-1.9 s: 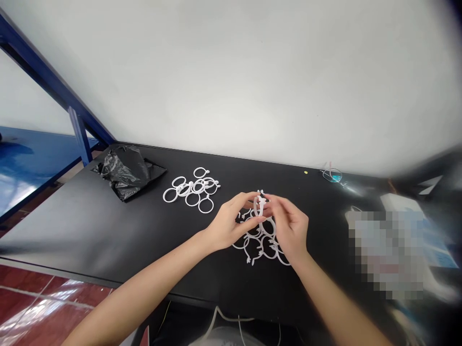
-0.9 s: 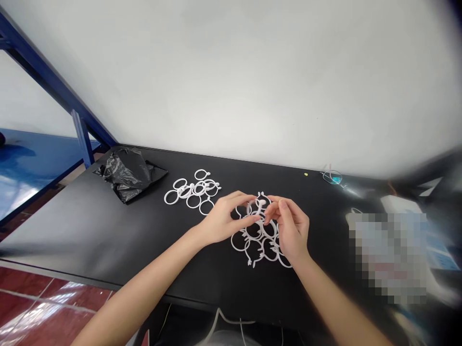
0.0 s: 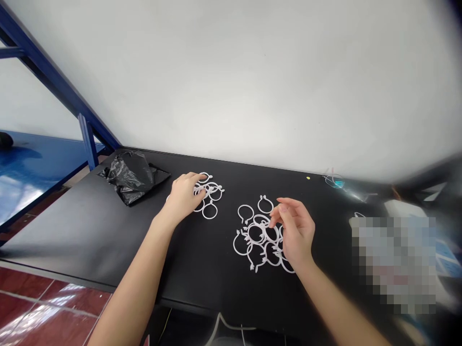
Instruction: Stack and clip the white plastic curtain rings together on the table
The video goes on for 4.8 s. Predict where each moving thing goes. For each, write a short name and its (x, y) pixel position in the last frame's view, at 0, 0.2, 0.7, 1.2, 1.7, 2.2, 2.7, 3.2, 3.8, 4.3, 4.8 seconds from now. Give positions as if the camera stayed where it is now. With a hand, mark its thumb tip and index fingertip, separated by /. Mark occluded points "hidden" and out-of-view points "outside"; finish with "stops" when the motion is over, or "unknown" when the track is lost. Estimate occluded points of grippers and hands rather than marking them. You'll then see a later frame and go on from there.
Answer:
white plastic curtain ring: (245, 212) (245, 212) (240, 206) (240, 204) (251, 212) (254, 218) (254, 217) (220, 193) hidden hidden hidden
left hand: (206, 188)/(209, 180) (236, 202)/(242, 198) (233, 207)/(240, 206) (243, 210)/(240, 212) (255, 220)/(254, 210) (258, 222)/(263, 216) (258, 220)/(264, 213) (226, 192)/(228, 187) (215, 188)/(215, 184) (238, 202)/(243, 202) (259, 225)/(260, 202)
right hand: (281, 206)/(278, 204) (279, 207)/(280, 221) (278, 207)/(280, 223) (274, 209)/(275, 221) (261, 216)/(256, 211) (263, 215)/(262, 219) (265, 212)/(259, 213) (260, 212)/(257, 208) (259, 211)/(258, 208) (262, 210)/(261, 205) (268, 214)/(267, 215)

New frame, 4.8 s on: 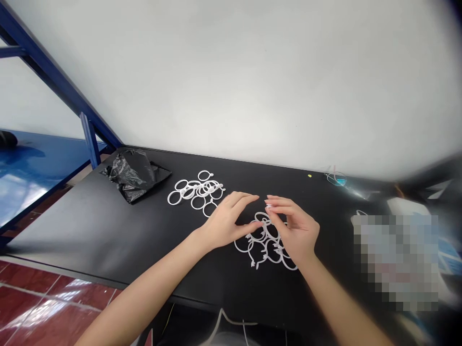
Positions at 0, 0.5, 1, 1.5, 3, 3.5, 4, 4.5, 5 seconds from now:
white plastic curtain ring: (270, 208) (260, 212) (259, 214) (214, 191) hidden hidden hidden hidden hidden
white plastic curtain ring: (243, 243) (243, 243) (243, 243) (243, 243) (242, 242) (242, 222) (247, 217) (254, 214) (255, 219)
left hand: (260, 222)/(261, 200) (263, 223)/(270, 205) (262, 223)/(269, 208) (219, 190)/(216, 180) (242, 228)/(248, 223) (241, 214)/(246, 208) (252, 215)/(257, 212) (260, 226)/(263, 204) (262, 230)/(264, 215)
right hand: (269, 211)/(268, 213) (269, 208)/(266, 208) (268, 206)/(265, 208) (280, 198)/(275, 197) (284, 197)/(281, 199) (281, 198)/(278, 201) (253, 218)/(255, 215) (261, 215)/(263, 212) (265, 212)/(261, 217)

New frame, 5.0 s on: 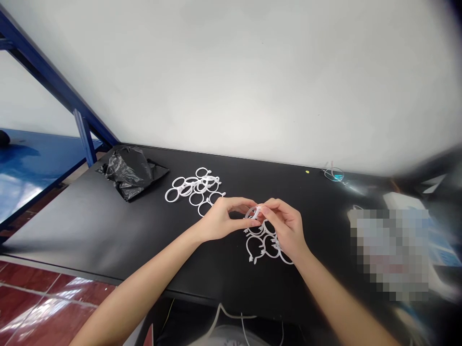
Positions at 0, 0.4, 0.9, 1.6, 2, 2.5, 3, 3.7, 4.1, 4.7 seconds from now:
white plastic curtain ring: (253, 214) (244, 206) (197, 194) hidden hidden hidden hidden hidden hidden hidden
white plastic curtain ring: hidden hidden (256, 225) (254, 225) (247, 219) (241, 203) (246, 201) (235, 206) (242, 202) (209, 196)
left hand: (260, 226)/(262, 211) (248, 213)/(250, 198) (202, 202)/(206, 194) (251, 225)/(257, 217) (251, 214)/(253, 217) (253, 202)/(248, 198) (254, 206)/(249, 200) (246, 200)/(246, 205) (255, 209)/(251, 198) (217, 205)/(214, 196)
right hand: (262, 207)/(259, 213) (268, 201)/(259, 202) (271, 200)/(263, 201) (276, 196)/(270, 197) (275, 197)/(269, 198) (249, 218)/(250, 205) (255, 212)/(254, 209) (248, 220)/(247, 220) (255, 211)/(253, 209) (261, 203)/(258, 207)

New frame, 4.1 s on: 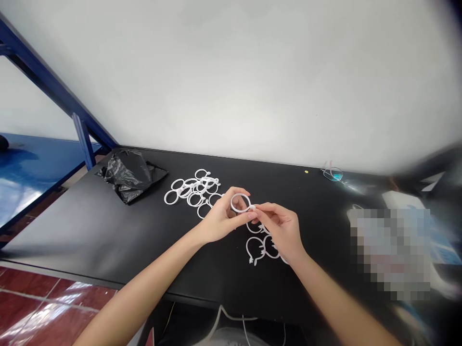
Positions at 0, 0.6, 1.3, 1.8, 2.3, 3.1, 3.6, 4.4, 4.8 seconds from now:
white plastic curtain ring: (240, 203) (208, 197) hidden hidden hidden hidden hidden hidden hidden
white plastic curtain ring: (255, 224) (255, 224) (255, 224) (251, 222) (251, 206) (244, 218) (236, 225) (219, 193) hidden
left hand: (254, 210)/(250, 199) (217, 207)/(214, 198) (231, 201)/(229, 195) (238, 220)/(245, 223) (251, 218)/(245, 216) (243, 207)/(246, 216) (235, 208)/(239, 225) (231, 196)/(221, 186) (220, 192)/(216, 184)
right hand: (254, 212)/(252, 210) (260, 203)/(257, 208) (263, 207)/(260, 206) (257, 210)/(254, 211) (249, 217)/(247, 212) (246, 221)/(247, 221) (243, 229)/(242, 232) (264, 204)/(259, 206) (263, 204)/(259, 207)

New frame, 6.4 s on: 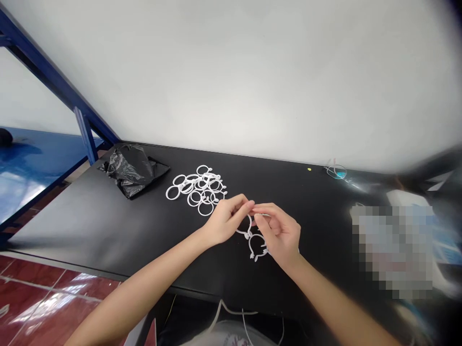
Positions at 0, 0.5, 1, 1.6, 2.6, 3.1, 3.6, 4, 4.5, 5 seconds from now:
white plastic curtain ring: (244, 223) (240, 211) (241, 209) (246, 222) (200, 179) hidden hidden hidden hidden hidden
white plastic curtain ring: hidden hidden hidden hidden hidden (268, 218) (264, 217) (249, 196) (240, 206) (242, 209)
left hand: (254, 205)/(247, 214) (249, 192)/(241, 206) (249, 197)/(250, 204) (246, 216)/(252, 228) (210, 183)/(206, 176) (257, 224)/(258, 219) (256, 223)/(260, 225) (253, 203)/(248, 203) (243, 193)/(242, 193) (248, 204)/(247, 209)
right hand: (254, 217)/(251, 213) (249, 221)/(244, 222) (254, 220)/(248, 218) (252, 228)/(246, 232) (263, 208)/(260, 206) (271, 204)/(262, 200) (277, 201)/(273, 194) (261, 207)/(258, 205) (253, 217)/(245, 217) (248, 217)/(243, 214)

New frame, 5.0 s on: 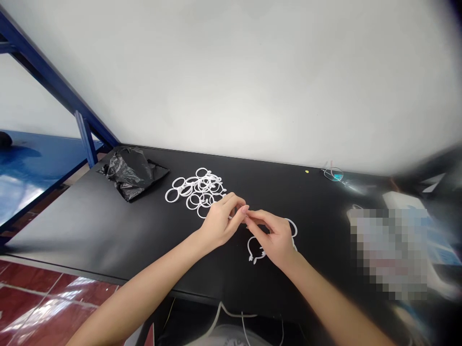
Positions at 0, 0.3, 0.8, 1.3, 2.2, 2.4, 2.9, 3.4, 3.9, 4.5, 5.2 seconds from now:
white plastic curtain ring: (240, 211) (243, 210) (247, 208) (212, 189) hidden hidden hidden hidden hidden hidden hidden
white plastic curtain ring: (264, 226) (264, 226) (264, 226) (264, 226) (247, 201) (244, 204) (244, 212) (235, 258) (231, 253) (256, 214) (250, 215)
left hand: (246, 206)/(246, 211) (248, 207)/(245, 216) (251, 210)/(251, 201) (224, 193)/(218, 185) (249, 215)/(249, 212) (246, 215)/(247, 212) (243, 209)/(249, 208) (242, 207)/(251, 207) (234, 195)/(240, 196) (257, 215)/(261, 209) (259, 220)/(258, 212)
right hand: (247, 219)/(241, 217) (249, 221)/(243, 227) (261, 204)/(258, 204) (266, 200)/(264, 202) (271, 199)/(268, 199) (266, 201)/(263, 200) (255, 210)/(250, 205) (252, 211)/(249, 209) (233, 239)/(234, 247) (256, 210)/(256, 211) (259, 213)/(255, 211)

